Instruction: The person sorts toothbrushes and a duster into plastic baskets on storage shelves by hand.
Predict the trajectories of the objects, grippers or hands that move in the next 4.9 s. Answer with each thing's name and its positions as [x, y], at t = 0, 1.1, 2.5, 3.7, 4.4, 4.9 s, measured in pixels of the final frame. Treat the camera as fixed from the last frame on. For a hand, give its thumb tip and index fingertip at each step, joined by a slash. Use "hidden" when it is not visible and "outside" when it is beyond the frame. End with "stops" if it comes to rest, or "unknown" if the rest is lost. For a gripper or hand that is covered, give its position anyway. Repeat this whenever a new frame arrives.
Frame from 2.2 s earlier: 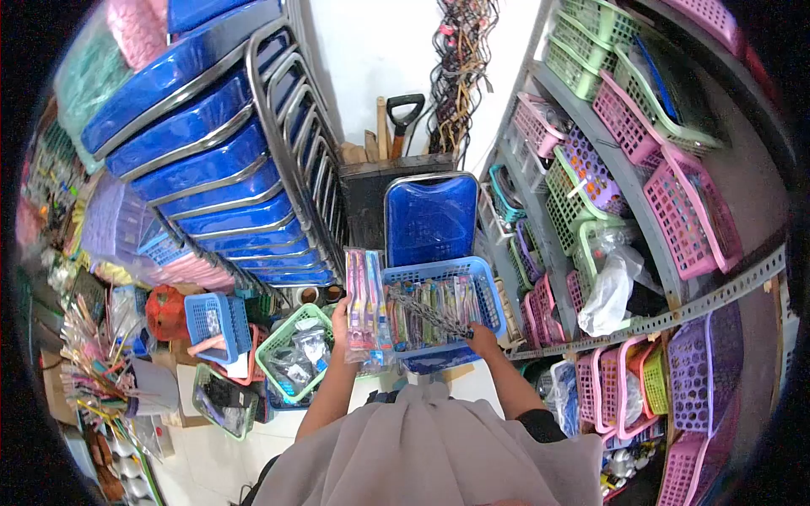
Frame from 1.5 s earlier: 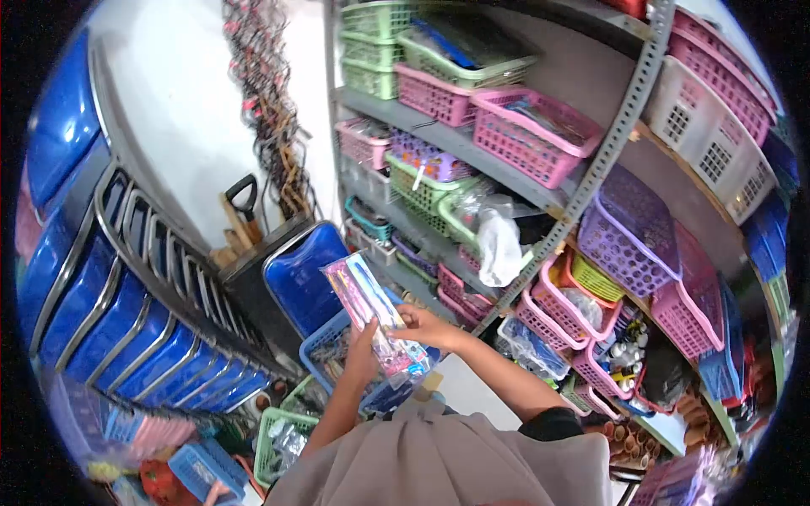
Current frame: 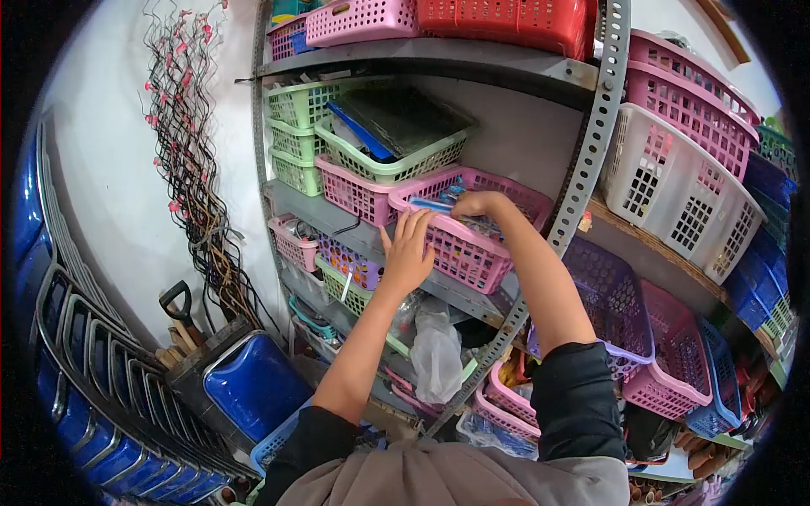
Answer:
grey fluffy duster: hidden [326, 455] [298, 437] [332, 404] [302, 448] [315, 452]
pink and blue toothbrush packs: [439, 202] [473, 211] stops
green and pink toothbrush packs: hidden hidden [294, 470] [283, 466] [275, 465] [284, 476]
left hand: [431, 245]/[433, 214] [320, 382]/[315, 364] [317, 491]/[288, 475] [300, 491]/[285, 470] [295, 501]/[288, 484] [297, 504]/[293, 487]
right hand: [450, 220]/[457, 218] [335, 369]/[338, 363] [350, 465]/[355, 455] [387, 459]/[393, 458] [396, 471]/[400, 464] [407, 475]/[409, 466]

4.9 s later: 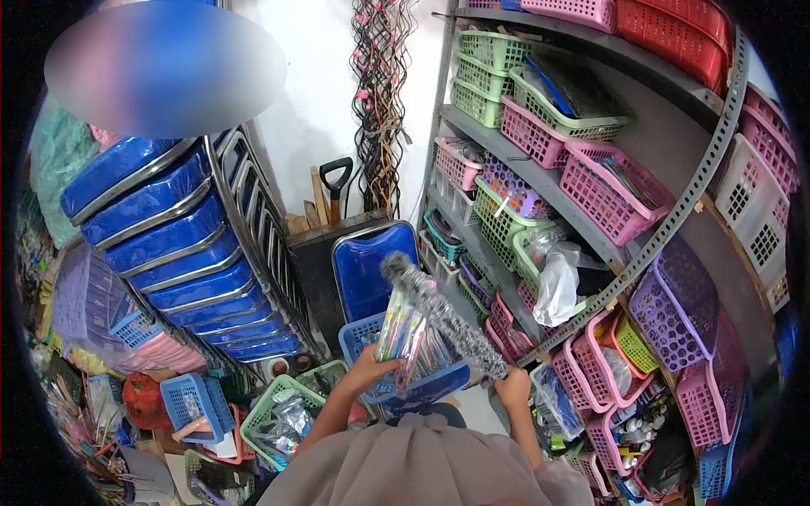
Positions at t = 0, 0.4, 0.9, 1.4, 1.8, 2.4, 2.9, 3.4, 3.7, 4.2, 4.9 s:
grey fluffy duster: [445, 319] [451, 311] [414, 342] [401, 322] [392, 353] [383, 362] [395, 338] [399, 336] [453, 286] [437, 315] [417, 320]
green and pink toothbrush packs: [405, 333] [406, 331] [392, 323] [385, 325] [386, 319] [384, 317] [392, 315] [383, 312] [392, 320] [415, 334] [383, 341]
left hand: [403, 363]/[404, 348] [405, 370]/[405, 351] [393, 368]/[388, 341] [360, 349]/[376, 335] [344, 323]/[375, 323] [345, 324]/[368, 321] [357, 316]/[389, 316] [364, 319]/[388, 310] [384, 322]/[394, 318] [416, 337]/[417, 326] [361, 314]/[389, 320]
right hand: [498, 377]/[502, 371] [495, 383]/[500, 377] [487, 380]/[492, 372] [464, 380]/[471, 372] [467, 381]/[473, 374] [464, 387]/[468, 378] [465, 391]/[470, 381] [470, 384]/[473, 379] [484, 366]/[487, 365] [500, 376]/[507, 371] [484, 372]/[491, 366]

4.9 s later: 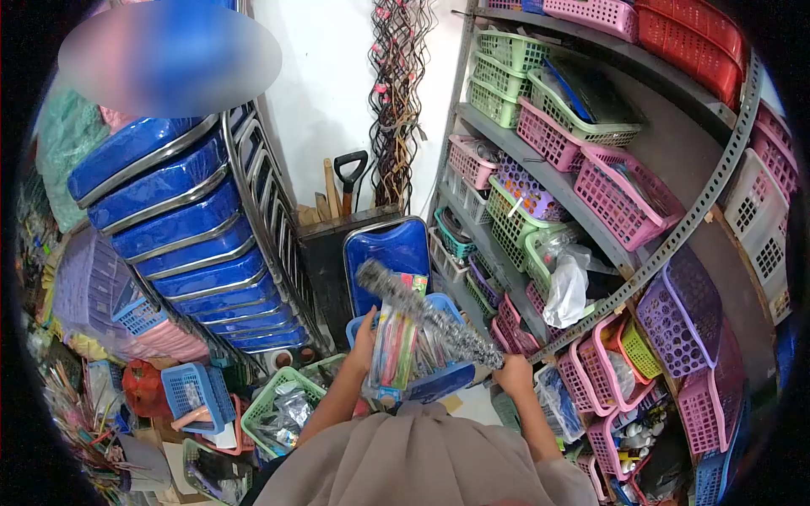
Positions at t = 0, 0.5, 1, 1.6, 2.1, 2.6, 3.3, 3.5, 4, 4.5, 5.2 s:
grey fluffy duster: [430, 316] [420, 350] [451, 322] [442, 308] [416, 344] [440, 301] [401, 345] [458, 342] stops
green and pink toothbrush packs: [396, 336] [396, 330] [423, 332] [424, 316] [408, 316] [377, 337] [358, 358] [392, 343] [538, 267] [646, 133] [621, 176]
left hand: [376, 308]/[403, 315] [382, 310]/[412, 305] [416, 309]/[443, 304] [413, 294]/[432, 288] [396, 296]/[420, 288] [362, 319]/[385, 309] [340, 340]/[360, 330] [377, 327]/[399, 321] [522, 256]/[532, 259] [619, 188]/[622, 167] [609, 189]/[620, 169]
right hand: [494, 371]/[501, 365] [493, 385]/[499, 377] [503, 388]/[510, 382] [500, 365]/[502, 358] [493, 362]/[497, 354] [467, 357]/[478, 355] [434, 355]/[434, 351] [419, 347]/[418, 352] [550, 286]/[551, 267] [652, 141]/[664, 134] [627, 188]/[631, 189]

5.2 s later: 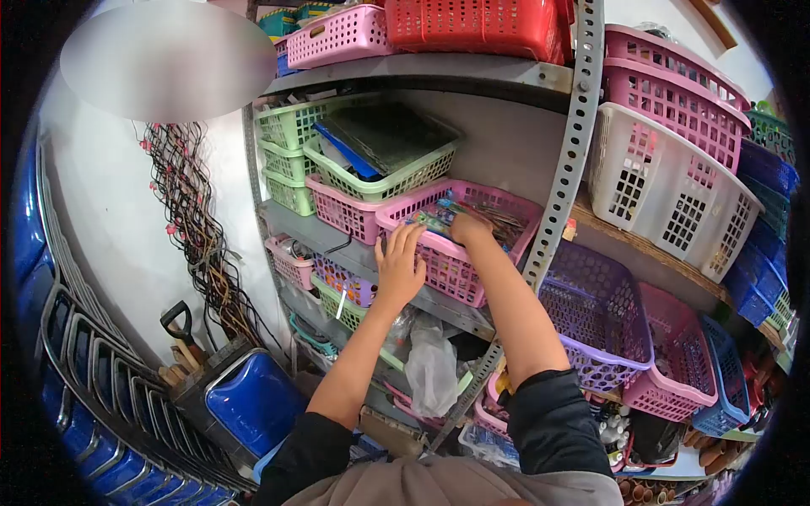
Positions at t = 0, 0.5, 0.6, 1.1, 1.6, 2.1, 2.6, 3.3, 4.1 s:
grey fluffy duster: [342, 469] [342, 469] [342, 469] [314, 472] [310, 469] [301, 459] [300, 461] [303, 451] [294, 418]
green and pink toothbrush packs: [443, 218] [464, 219] stops
pink and red toothbrush packs: hidden hidden hidden hidden hidden [301, 485] [301, 486] [270, 486] [262, 470]
left hand: [418, 258]/[421, 228] [340, 341]/[334, 318] [324, 378]/[319, 361] [302, 485]/[297, 477] [314, 500]/[304, 494] [323, 502]/[302, 499] [315, 501]/[304, 500] outside/[285, 502] outside/[263, 484]
right hand: [451, 233]/[458, 228] [374, 315]/[373, 304] [352, 372]/[353, 363] [354, 475]/[352, 467] [357, 468]/[360, 461] [349, 478]/[357, 470] [352, 478]/[357, 469] [351, 493]/[359, 484] [378, 467]/[390, 459]

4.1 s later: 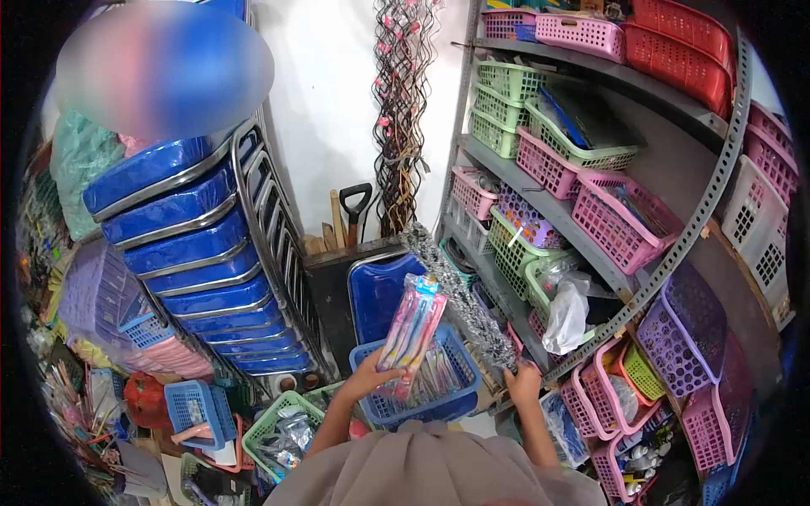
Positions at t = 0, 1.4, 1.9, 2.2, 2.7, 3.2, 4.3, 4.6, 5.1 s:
grey fluffy duster: [461, 300] [418, 337] [406, 334] [394, 340] [382, 354] [372, 377] [401, 342] [463, 316] [461, 320]
pink and red toothbrush packs: [413, 331] [418, 332] [410, 339] [401, 343] [394, 338] [388, 334] [397, 330] [399, 342] [427, 359]
left hand: [404, 373]/[401, 346] [407, 369]/[409, 350] [399, 376]/[401, 360] [395, 379]/[395, 359] [351, 360]/[371, 358] [370, 344]/[398, 339] [376, 342]/[394, 339] [395, 346]/[403, 348] [428, 370]/[427, 351]
right hand: [503, 370]/[515, 367] [489, 389]/[496, 381] [475, 397]/[482, 389] [472, 395]/[479, 389] [454, 411]/[462, 405] [453, 420]/[459, 412] [459, 411]/[468, 410] [473, 402]/[477, 402] [504, 389]/[513, 386]

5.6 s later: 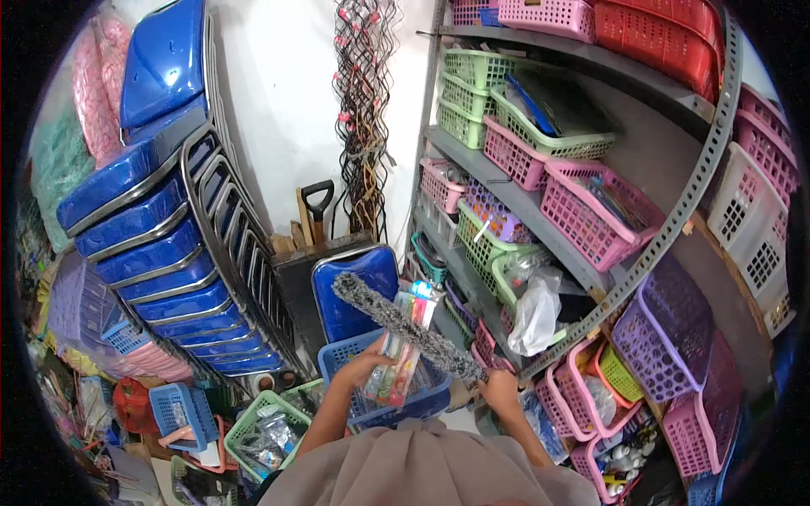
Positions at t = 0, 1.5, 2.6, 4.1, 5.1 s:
grey fluffy duster: [410, 331] [367, 356] [374, 345] [350, 378] [374, 380]
pink and red toothbrush packs: [402, 344] [367, 356] [357, 359] [343, 356] [299, 397]
left hand: [395, 362]/[398, 333] [321, 337]/[360, 337] [323, 338]/[357, 341] [328, 350]/[353, 343] [283, 395]/[301, 384]
right hand: [476, 381]/[486, 377] [446, 399]/[456, 394] [431, 412]/[441, 411] [424, 417]/[434, 412] [408, 390]/[413, 387]

